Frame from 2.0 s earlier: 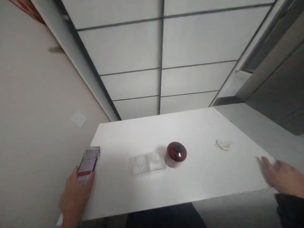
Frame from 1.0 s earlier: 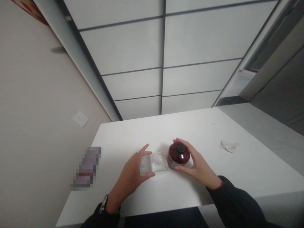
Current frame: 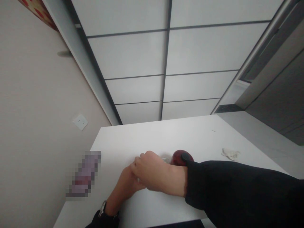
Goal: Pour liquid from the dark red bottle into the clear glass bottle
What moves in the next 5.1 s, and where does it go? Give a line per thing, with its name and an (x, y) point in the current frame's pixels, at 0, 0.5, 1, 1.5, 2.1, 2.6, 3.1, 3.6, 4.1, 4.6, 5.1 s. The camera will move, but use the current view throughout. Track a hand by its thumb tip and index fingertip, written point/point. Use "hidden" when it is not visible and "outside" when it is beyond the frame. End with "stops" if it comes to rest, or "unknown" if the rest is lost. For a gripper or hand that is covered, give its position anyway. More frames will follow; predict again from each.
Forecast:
square clear glass bottle: (144, 175) (142, 177) (142, 178) (141, 179) (142, 180) (146, 174) (147, 174) (147, 175) (150, 173) stops
clear spray pump with tube: hidden hidden hidden hidden hidden (146, 165) (155, 153) (154, 145) stops
left hand: (145, 180)/(146, 172) (149, 182)/(146, 168) (149, 181)/(147, 167) (147, 181)/(146, 171) (148, 182)/(147, 171) (151, 183)/(145, 164) (151, 186)/(146, 164) (149, 188)/(146, 165) (158, 190)/(151, 155) (158, 183)/(152, 151) (159, 183)/(151, 150)
right hand: (141, 174)/(140, 174) (143, 173)/(138, 169) (144, 173)/(144, 178) (144, 175)/(140, 174) (145, 175)/(139, 174) (150, 168)/(143, 162) (154, 161)/(151, 155) (154, 148)/(154, 146) (161, 174)/(165, 161) (165, 171)/(157, 165) (164, 172)/(151, 165)

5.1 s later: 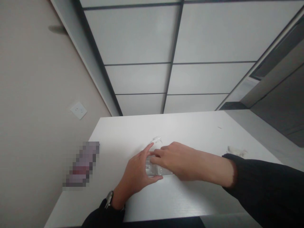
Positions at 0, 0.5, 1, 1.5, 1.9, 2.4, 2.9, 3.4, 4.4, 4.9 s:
clear spray pump with tube: hidden hidden hidden (178, 142) (170, 140) (169, 144) stops
small black bottle cap: (195, 154) (195, 154) (195, 154) (195, 154) (195, 154) (195, 154) hidden hidden (184, 138) (185, 140)
left hand: (159, 177)/(153, 143) (159, 178)/(152, 143) (158, 177)/(153, 143) (157, 179)/(156, 154) (156, 180)/(156, 154) (163, 185)/(158, 148) (203, 160)/(202, 156) (200, 160)/(193, 152) (188, 142)/(186, 138) (182, 137)/(181, 129)
right hand: (166, 167)/(153, 159) (166, 168)/(158, 166) (171, 159)/(167, 163) (178, 146)/(175, 143) (169, 142)/(169, 139) (205, 153)/(188, 141) (186, 175)/(183, 147) (186, 176)/(183, 147) (190, 176)/(186, 147) (191, 180)/(186, 150)

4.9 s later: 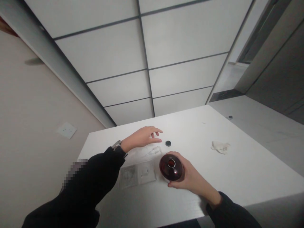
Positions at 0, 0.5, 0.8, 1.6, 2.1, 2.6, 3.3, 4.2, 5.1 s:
dark red bottle: (171, 168) (173, 180) (171, 185) (167, 195) stops
square clear glass bottle: (129, 177) (129, 179) (126, 195) (135, 210) (137, 209) (137, 212) (137, 213) (134, 217) (134, 217)
left hand: (161, 143)/(162, 135) (131, 192)/(125, 169) (128, 209)/(123, 182) (134, 223)/(131, 181) (136, 222)/(135, 186) (139, 222)/(141, 183) (143, 225)/(143, 182) (143, 223)/(141, 185) (144, 226)/(142, 184)
right hand: (166, 188)/(165, 156) (170, 206)/(165, 164) (171, 215)/(167, 168) outside/(162, 181) stops

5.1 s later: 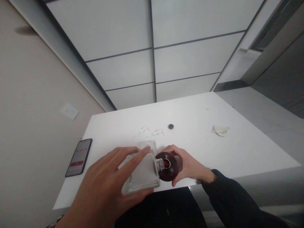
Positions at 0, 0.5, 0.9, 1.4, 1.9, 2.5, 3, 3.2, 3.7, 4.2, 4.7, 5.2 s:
square clear glass bottle: (142, 172) (143, 173) (142, 172) (143, 171) (145, 171) (145, 171) (145, 171) (145, 171) (147, 170) (149, 169) (150, 169) (152, 169)
left hand: (151, 179)/(149, 150) (150, 178)/(150, 150) (153, 179)/(149, 154) (153, 179)/(150, 156) (155, 181)/(152, 156) (154, 180)/(152, 160) (153, 181)/(152, 161) (155, 184)/(152, 161) (154, 182)/(153, 161) (154, 182)/(155, 162) (156, 185)/(157, 162) (159, 188)/(159, 163)

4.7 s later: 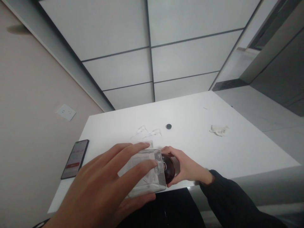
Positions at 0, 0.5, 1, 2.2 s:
square clear glass bottle: (144, 172) (146, 172) (148, 171) (153, 168)
left hand: (150, 189)/(151, 164) (152, 193)/(154, 166) (153, 192)/(156, 163) (160, 192)/(162, 166)

